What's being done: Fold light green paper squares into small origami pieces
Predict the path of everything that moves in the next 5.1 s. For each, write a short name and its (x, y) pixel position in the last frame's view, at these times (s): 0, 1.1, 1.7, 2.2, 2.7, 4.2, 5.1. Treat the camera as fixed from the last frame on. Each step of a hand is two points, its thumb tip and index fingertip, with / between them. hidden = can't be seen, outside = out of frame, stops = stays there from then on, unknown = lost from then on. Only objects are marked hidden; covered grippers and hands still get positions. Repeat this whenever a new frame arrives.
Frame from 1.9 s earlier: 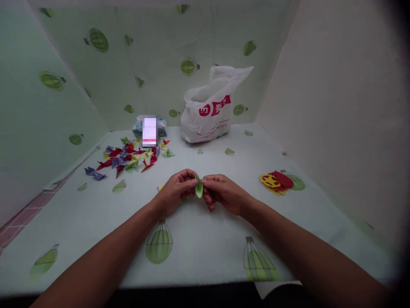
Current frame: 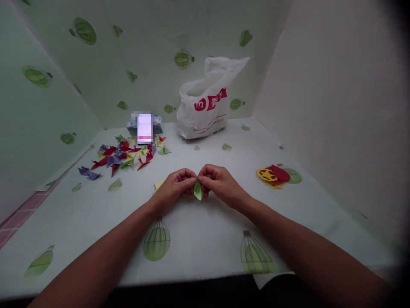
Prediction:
light green folded origami paper: (198, 191) (196, 193) (196, 189) (195, 186) stops

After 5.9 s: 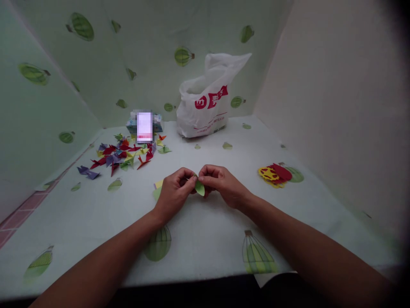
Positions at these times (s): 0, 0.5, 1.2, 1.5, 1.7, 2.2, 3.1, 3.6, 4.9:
right hand: (197, 179)/(202, 181) (198, 181)/(202, 181) (197, 181)/(200, 181) (202, 183)/(204, 184) (202, 183)/(205, 185) (202, 182)/(206, 185) (202, 182)/(205, 186) (203, 182)/(207, 188) (202, 174)/(205, 180)

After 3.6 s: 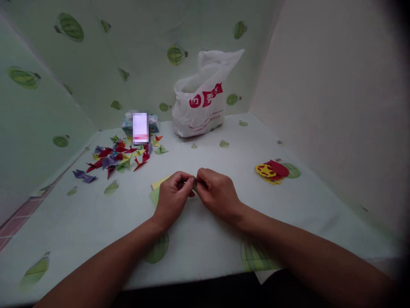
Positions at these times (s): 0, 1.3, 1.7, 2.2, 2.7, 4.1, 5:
right hand: (199, 182)/(203, 188) (198, 174)/(201, 180) (194, 179)/(198, 180) (193, 179)/(198, 182) (191, 180)/(198, 183) (192, 176)/(199, 182) (195, 181)/(198, 184)

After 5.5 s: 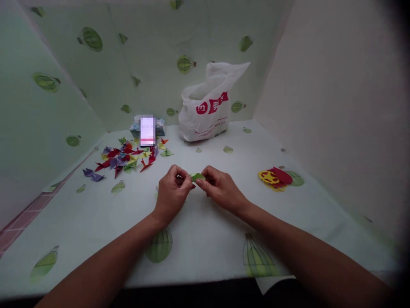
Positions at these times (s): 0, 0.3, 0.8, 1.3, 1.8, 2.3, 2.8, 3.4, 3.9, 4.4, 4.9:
light green folded origami paper: (198, 178) (197, 183) (194, 178) (196, 181) (198, 181) (195, 181) (195, 182) stops
left hand: (191, 176)/(186, 179) (193, 183)/(189, 178) (197, 183)/(193, 175) (196, 174)/(198, 180) (199, 177)/(195, 178) (197, 175)/(196, 179) (196, 176)/(193, 180) (194, 174)/(194, 181) (193, 175)/(192, 183) (191, 174)/(192, 175) (196, 178)/(191, 183)
right hand: (195, 181)/(205, 184) (201, 181)/(204, 182) (198, 179)/(200, 177) (197, 179)/(200, 179) stops

